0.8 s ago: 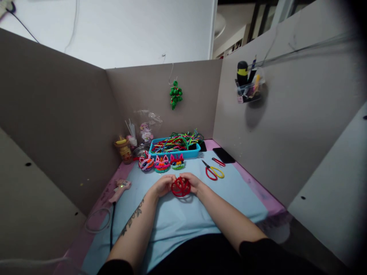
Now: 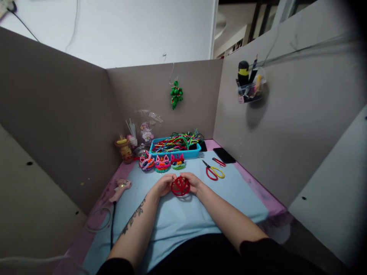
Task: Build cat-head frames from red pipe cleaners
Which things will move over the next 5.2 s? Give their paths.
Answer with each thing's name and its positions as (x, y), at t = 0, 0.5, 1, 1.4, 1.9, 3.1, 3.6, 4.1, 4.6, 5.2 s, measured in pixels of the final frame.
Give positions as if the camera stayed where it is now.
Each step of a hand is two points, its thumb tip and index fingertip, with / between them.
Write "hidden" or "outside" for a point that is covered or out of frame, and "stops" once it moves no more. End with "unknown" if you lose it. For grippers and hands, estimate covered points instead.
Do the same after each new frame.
red pipe cleaner wheel-shaped frame: (181, 186) (180, 186) (181, 179) (177, 170) (179, 172) (178, 167) (178, 167) (177, 166) (173, 170) (180, 177)
left hand: (174, 182)/(175, 181) (174, 181)/(175, 181) (174, 174)/(174, 176) (170, 172)/(168, 171) (173, 174)/(171, 174) (173, 170)/(172, 170) (172, 170)/(172, 170) (175, 171)/(175, 168) (166, 166)/(168, 167) (171, 172)/(170, 171)
right hand: (179, 175)/(182, 177) (179, 174)/(183, 177) (183, 166)/(179, 172) (184, 165)/(182, 166) (185, 168)/(187, 168) (176, 176)/(179, 174) (176, 176)/(179, 175) (178, 173)/(179, 171) (179, 172)/(179, 169) (194, 164)/(193, 164)

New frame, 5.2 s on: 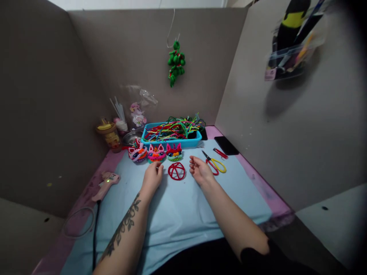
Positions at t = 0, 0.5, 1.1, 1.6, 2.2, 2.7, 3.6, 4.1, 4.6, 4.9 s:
red pipe cleaner wheel-shaped frame: (177, 171) (177, 171) (175, 170) (175, 174) (176, 175) (176, 174) (174, 173) (176, 148) (182, 131) (181, 132)
left hand: (165, 167)/(164, 165) (171, 184)/(169, 163) (169, 175)/(173, 172) (168, 177)/(171, 179) (172, 180)/(170, 179) (171, 179)/(171, 175) (171, 176)/(171, 170) (175, 154)/(177, 154) (180, 134)/(182, 135) (179, 136)/(181, 137)
right hand: (192, 157)/(191, 157) (187, 174)/(183, 169) (186, 173)/(181, 169) (185, 174)/(182, 173) (182, 176)/(182, 174) (184, 174)/(182, 173) (181, 178)/(179, 178) (183, 152)/(182, 154) (186, 133)/(184, 134) (184, 134)/(182, 134)

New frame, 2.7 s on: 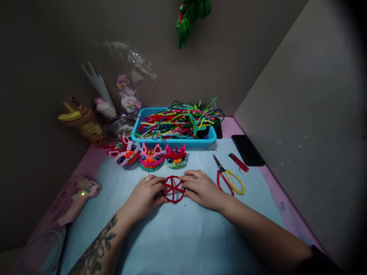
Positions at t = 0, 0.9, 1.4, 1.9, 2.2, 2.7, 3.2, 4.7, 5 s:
red pipe cleaner wheel-shaped frame: (174, 189) (172, 188) (177, 165) (191, 140) (187, 139) (185, 141) (189, 146) (182, 134) (181, 135)
left hand: (167, 198)/(168, 191) (168, 196)/(168, 187) (174, 178)/(178, 176) (187, 148)/(189, 148) (184, 149)/(186, 149) (182, 148)/(184, 149) (183, 146)/(184, 150) (183, 149)/(182, 151) (183, 149)/(182, 152)
right hand: (185, 193)/(182, 189) (181, 197)/(178, 197) (188, 174)/(185, 177) (198, 147)/(194, 148) (193, 146)/(189, 145) (190, 149)/(187, 150) (188, 152)/(184, 151) (189, 151)/(187, 151) (191, 148)/(187, 151)

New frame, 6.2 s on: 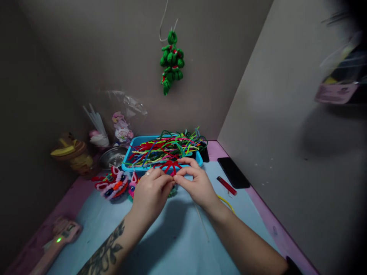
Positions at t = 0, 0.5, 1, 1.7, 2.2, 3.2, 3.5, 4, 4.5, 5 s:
red pipe cleaner wheel-shaped frame: (171, 170) (168, 170) (174, 167) (178, 169) (170, 169) (171, 166) (179, 172) (173, 170) (172, 168) (181, 175)
left hand: (172, 180)/(172, 183) (165, 172)/(164, 177) (172, 175)/(171, 179) (173, 175)/(172, 181) (171, 176)/(172, 179) (172, 179)/(174, 179) (173, 179)/(174, 185) (172, 181)/(174, 183) (172, 183)/(174, 184) (174, 181)/(174, 189)
right hand: (175, 176)/(176, 180) (176, 175)/(175, 174) (174, 177)/(175, 180) (177, 178)/(177, 182) (180, 176)/(174, 174) (178, 178)/(177, 178) (184, 179)/(175, 181) (180, 181)/(179, 183) (179, 183)/(180, 188) (184, 185)/(178, 185)

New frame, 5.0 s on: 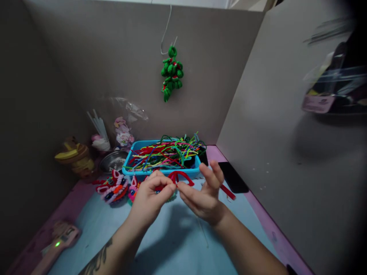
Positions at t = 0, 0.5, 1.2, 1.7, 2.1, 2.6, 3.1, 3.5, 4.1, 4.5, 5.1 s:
red pipe cleaner wheel-shaped frame: (180, 178) (172, 172) (172, 172) (172, 173) (172, 173) (167, 171) (167, 171) (167, 171) (170, 171) (169, 171) (163, 173)
left hand: (174, 184)/(173, 191) (169, 185)/(174, 185) (167, 184)/(171, 186) (169, 185)/(170, 187) (168, 182)/(169, 184) (161, 176)/(161, 177) (162, 176)/(162, 177) (161, 177)/(163, 177) (163, 179)/(164, 178) (162, 178)/(163, 178) (159, 187)/(168, 193)
right hand: (183, 188)/(177, 187) (179, 185)/(179, 188) (179, 185)/(178, 189) (179, 186)/(177, 189) (183, 191)/(183, 183) (223, 214)/(207, 186) (211, 221)/(200, 207) (210, 229)/(203, 212) (204, 203)/(199, 187) (190, 199)/(186, 192) (190, 177)/(188, 176)

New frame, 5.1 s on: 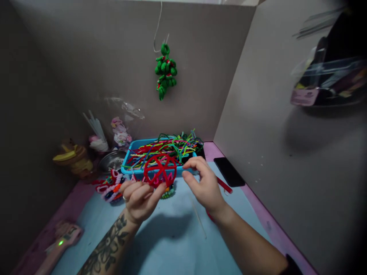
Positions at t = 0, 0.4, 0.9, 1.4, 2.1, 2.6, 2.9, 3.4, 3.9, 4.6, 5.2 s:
red pipe cleaner wheel-shaped frame: (160, 170) (172, 166) (166, 173) (167, 166) (164, 167) (168, 171) (167, 175) (170, 175) (172, 173) (168, 178) (165, 227)
left hand: (157, 184)/(165, 189) (158, 177)/(153, 170) (158, 170)/(159, 169) (154, 166)/(160, 167) (171, 181)/(170, 177) (169, 179)/(168, 183) (167, 177)/(165, 182) (170, 179)/(168, 184) (171, 178)/(166, 185) (159, 178)/(161, 179) (153, 213)/(152, 210)
right hand: (185, 173)/(183, 172) (177, 171)/(179, 175) (179, 168)/(180, 169) (174, 174)/(174, 176) (174, 176)/(174, 181) (176, 179)/(173, 179) (177, 181)/(173, 176) (178, 180)/(172, 181) (178, 181)/(171, 182) (180, 169)/(177, 160) (185, 207)/(181, 207)

